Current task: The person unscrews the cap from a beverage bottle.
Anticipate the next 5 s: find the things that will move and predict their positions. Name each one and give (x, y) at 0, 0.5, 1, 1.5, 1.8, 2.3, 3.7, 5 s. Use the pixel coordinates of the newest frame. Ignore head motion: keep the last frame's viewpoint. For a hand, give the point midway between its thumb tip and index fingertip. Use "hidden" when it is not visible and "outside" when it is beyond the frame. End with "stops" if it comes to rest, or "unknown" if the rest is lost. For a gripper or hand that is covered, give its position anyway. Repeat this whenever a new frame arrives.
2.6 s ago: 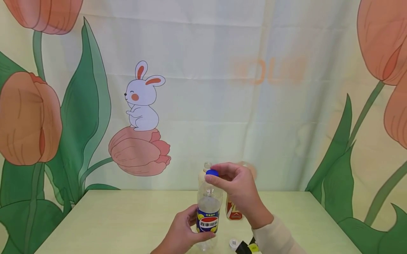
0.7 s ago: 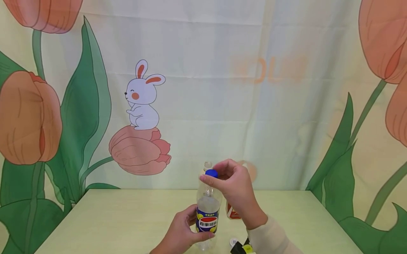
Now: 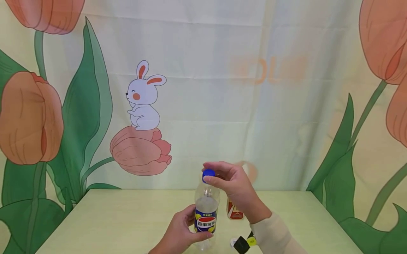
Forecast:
clear Pepsi bottle with blue label: (206, 213) (206, 213) (205, 213) (205, 212) (204, 212) (203, 211) (187, 202) (178, 190)
blue bottle cap: (209, 174) (209, 174) (208, 174) (208, 173) (206, 173) (205, 172) (200, 179) (169, 238)
left hand: (206, 206) (206, 206) (205, 206) (205, 204) (204, 204) (203, 203) (190, 197) (179, 185)
right hand: (199, 166) (201, 169) (199, 168) (201, 168) (199, 167) (199, 168) (194, 173) (167, 227)

